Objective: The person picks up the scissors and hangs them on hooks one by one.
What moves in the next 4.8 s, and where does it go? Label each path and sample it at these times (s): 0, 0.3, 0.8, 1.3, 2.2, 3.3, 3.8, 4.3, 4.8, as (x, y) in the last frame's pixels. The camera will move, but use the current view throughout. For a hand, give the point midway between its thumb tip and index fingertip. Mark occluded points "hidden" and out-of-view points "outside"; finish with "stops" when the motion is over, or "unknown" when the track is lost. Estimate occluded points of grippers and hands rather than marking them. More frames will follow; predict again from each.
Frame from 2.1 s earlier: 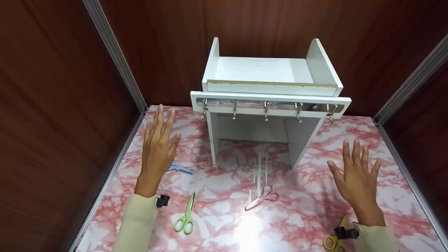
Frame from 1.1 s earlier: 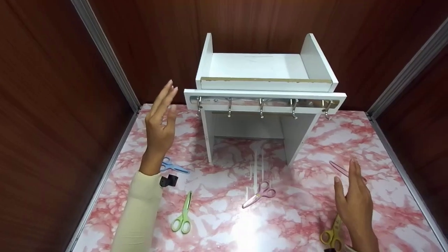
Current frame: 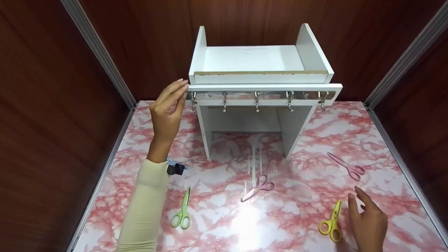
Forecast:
yellow scissors: (333, 222) (333, 222) (333, 222) (332, 222) (332, 225) (324, 217) (324, 214) (321, 213) (313, 200)
right hand: (356, 188) (352, 194) (338, 199) (337, 204) (347, 216) (343, 222) (340, 224) (339, 221) (330, 208)

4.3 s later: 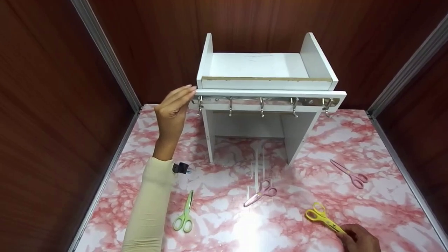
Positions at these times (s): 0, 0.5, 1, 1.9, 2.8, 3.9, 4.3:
yellow scissors: (324, 219) (317, 206) (320, 192) (328, 172) (329, 153) (328, 135) (328, 133)
right hand: (342, 229) (333, 215) (332, 203) (338, 184) (338, 166) (337, 151) (336, 149)

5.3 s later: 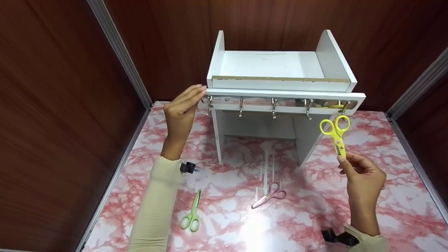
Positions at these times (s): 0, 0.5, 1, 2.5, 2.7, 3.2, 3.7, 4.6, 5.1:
right hand: (346, 152) (340, 153) (336, 153) (332, 151) (332, 151) (330, 155) (338, 160) (352, 158) (351, 162)

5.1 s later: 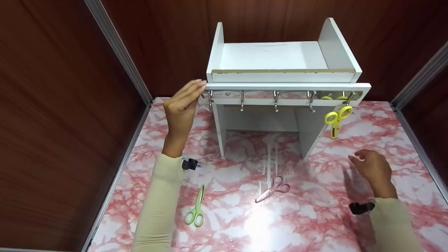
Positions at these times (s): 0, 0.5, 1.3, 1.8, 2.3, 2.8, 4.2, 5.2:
pink scissors: (374, 173) (374, 173) (367, 169) (367, 171) (369, 172) (367, 176) (361, 188) (327, 184)
right hand: (356, 154) (357, 157) (355, 161) (353, 162) (354, 164) (352, 165) (366, 172) (351, 176)

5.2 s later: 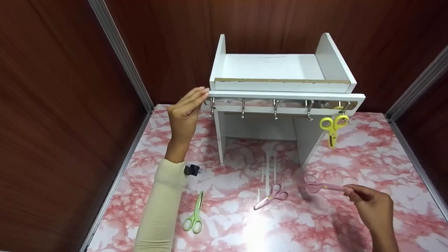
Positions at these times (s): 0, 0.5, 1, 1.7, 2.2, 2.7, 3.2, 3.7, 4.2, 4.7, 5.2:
pink scissors: (325, 186) (315, 185) (311, 179) (315, 167) (316, 155) (324, 143) (324, 139) (321, 138) (316, 136) (310, 135) (309, 134)
right hand: (348, 184) (340, 186) (339, 182) (343, 173) (344, 162) (351, 154) (350, 151) (348, 149) (340, 148) (325, 148) (321, 148)

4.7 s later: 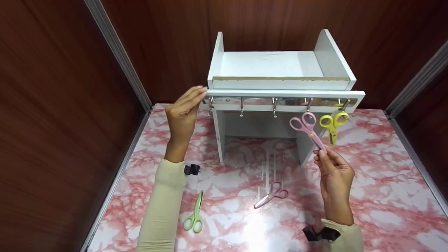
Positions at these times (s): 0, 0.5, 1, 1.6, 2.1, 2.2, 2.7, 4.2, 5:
pink scissors: (310, 133) (309, 131) (307, 131) (305, 130) (301, 129) stops
right hand: (325, 146) (320, 145) (318, 146) (313, 147) (308, 147) (308, 147) (307, 149) (281, 181) (273, 195)

